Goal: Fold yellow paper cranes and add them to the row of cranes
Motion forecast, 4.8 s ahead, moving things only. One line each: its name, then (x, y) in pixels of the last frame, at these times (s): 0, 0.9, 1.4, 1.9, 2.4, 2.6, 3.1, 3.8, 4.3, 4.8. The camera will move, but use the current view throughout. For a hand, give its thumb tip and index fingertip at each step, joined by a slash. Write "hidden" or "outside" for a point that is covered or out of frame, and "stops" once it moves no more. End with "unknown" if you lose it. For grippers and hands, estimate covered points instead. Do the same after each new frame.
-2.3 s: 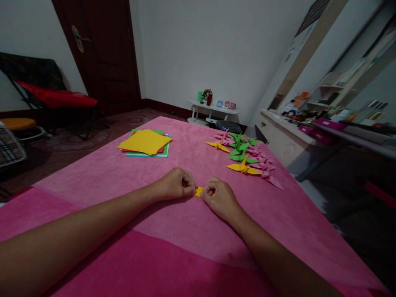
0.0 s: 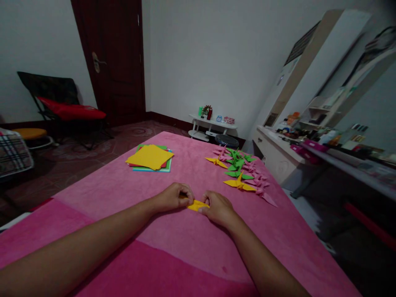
partly folded yellow paper crane: (197, 206) (197, 196) (199, 199) (199, 197) (201, 203) (201, 201) (202, 196) (202, 202) (201, 203) (202, 195)
left hand: (192, 202)/(193, 204) (199, 189)/(197, 197) (202, 194)/(202, 204) (204, 197)/(206, 203) (204, 202)/(202, 209) (206, 201)/(206, 209) (201, 192)/(205, 199) (202, 193)/(202, 196) (201, 192)/(197, 201) (203, 195)/(199, 198)
right hand: (201, 210)/(204, 203) (206, 192)/(203, 197) (202, 196)/(203, 200) (205, 195)/(203, 200) (211, 191)/(210, 203) (211, 190)/(208, 199) (207, 192)/(208, 197) (202, 195)/(203, 202) (201, 196)/(203, 202) (206, 191)/(205, 191)

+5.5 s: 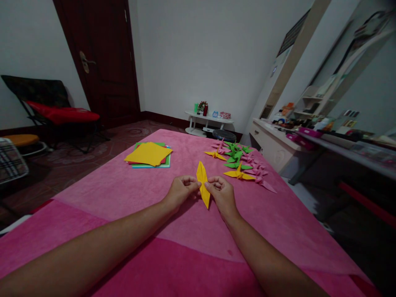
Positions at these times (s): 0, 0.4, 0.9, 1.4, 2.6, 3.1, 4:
partly folded yellow paper crane: (204, 185) (204, 184) (200, 182) (202, 181) (209, 177) (210, 177) (204, 182)
left hand: (203, 183)/(200, 186) (203, 183)/(200, 185) (203, 186)/(197, 186) (204, 186)/(204, 191) (205, 184)/(209, 184) (206, 186)/(212, 184) (201, 183)/(202, 181)
right hand: (206, 183)/(209, 182) (206, 184)/(207, 188) (205, 187)/(204, 189) (205, 188)/(205, 189) (208, 182)/(208, 180) (206, 187)/(207, 180) (206, 183)/(205, 183)

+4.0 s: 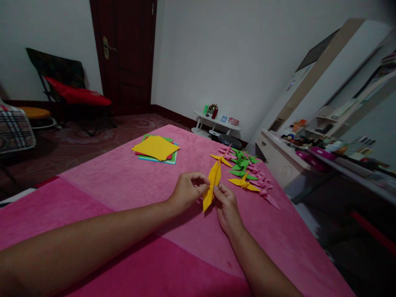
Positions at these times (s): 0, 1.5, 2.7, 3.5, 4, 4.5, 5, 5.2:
partly folded yellow paper crane: (212, 186) (211, 189) (209, 188) (208, 189) (209, 191) (221, 181) (220, 188) (213, 191)
left hand: (209, 186)/(209, 185) (212, 187)/(210, 193) (211, 189)/(208, 186) (210, 189)/(209, 191) (212, 189)/(209, 193) (216, 199)/(214, 185) (203, 177)/(205, 184) (207, 180)/(210, 184)
right hand: (214, 187)/(212, 187) (212, 187)/(214, 192) (214, 185)/(211, 187) (209, 188)/(212, 191) (211, 188)/(211, 191) (222, 185)/(223, 184) (222, 187)/(222, 186) (220, 193)/(216, 190)

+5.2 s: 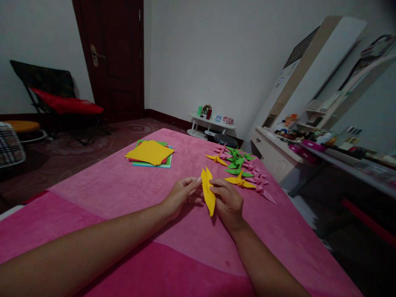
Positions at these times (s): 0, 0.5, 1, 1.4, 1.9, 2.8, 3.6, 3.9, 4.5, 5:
partly folded yellow paper crane: (208, 192) (206, 190) (206, 191) (205, 192) (205, 194) (208, 196) (204, 200) (203, 201) (207, 190) (210, 181)
left hand: (200, 181)/(204, 185) (204, 185)/(206, 184) (205, 187)/(209, 188) (206, 187)/(207, 187) (204, 188)/(206, 187) (207, 186)/(209, 182) (207, 187)/(204, 188) (203, 185)/(201, 186) (205, 191)/(207, 188) (201, 184)/(205, 187)
right hand: (215, 193)/(210, 191) (214, 193)/(208, 191) (209, 187)/(214, 181) (208, 188)/(207, 185) (208, 189)/(206, 188) (210, 190)/(205, 184) (205, 193)/(200, 188) (203, 194)/(199, 189) (209, 189)/(210, 183) (219, 182)/(215, 179)

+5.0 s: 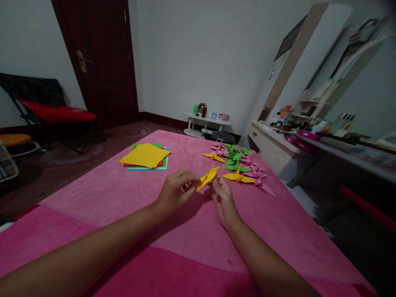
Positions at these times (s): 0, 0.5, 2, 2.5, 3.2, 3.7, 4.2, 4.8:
partly folded yellow paper crane: (206, 180) (203, 189) (199, 192) (199, 194) (200, 199) (202, 197) (206, 189) (209, 190)
left hand: (196, 184)/(200, 186) (197, 184)/(203, 187) (203, 190)/(202, 186) (200, 191)/(198, 197) (200, 190)/(203, 195) (203, 193)/(203, 193) (199, 187)/(201, 189) (200, 190)/(204, 188)
right hand: (215, 180)/(212, 177) (210, 188)/(209, 185) (213, 192)/(206, 191) (208, 194)/(203, 194) (205, 191)/(206, 192) (207, 190)/(206, 192) (214, 184)/(214, 182) (218, 183)/(217, 183)

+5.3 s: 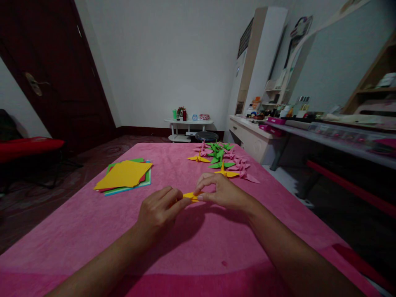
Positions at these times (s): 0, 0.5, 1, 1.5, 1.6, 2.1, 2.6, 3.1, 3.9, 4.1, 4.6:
partly folded yellow paper crane: (191, 197) (190, 197) (189, 194) (188, 193) (188, 193) (187, 194) (188, 194) (185, 199) (182, 203) (180, 203) (185, 196)
left hand: (182, 203)/(191, 201) (181, 203)/(190, 201) (181, 200)/(191, 195) (180, 194)/(185, 185) (180, 193)/(184, 189) (179, 194)/(183, 189) (182, 194)/(183, 190) (184, 196)/(187, 195) (184, 194)/(184, 198) (185, 194)/(183, 197) (183, 197)/(181, 200)
right hand: (199, 197)/(195, 196) (199, 192)/(195, 195) (197, 188)/(198, 190) (192, 191)/(193, 183) (193, 192)/(192, 182) (193, 190)/(193, 191) (194, 187)/(197, 182) (190, 190)/(190, 191) (192, 189)/(192, 189) (192, 189)/(195, 177) (190, 189)/(189, 186)

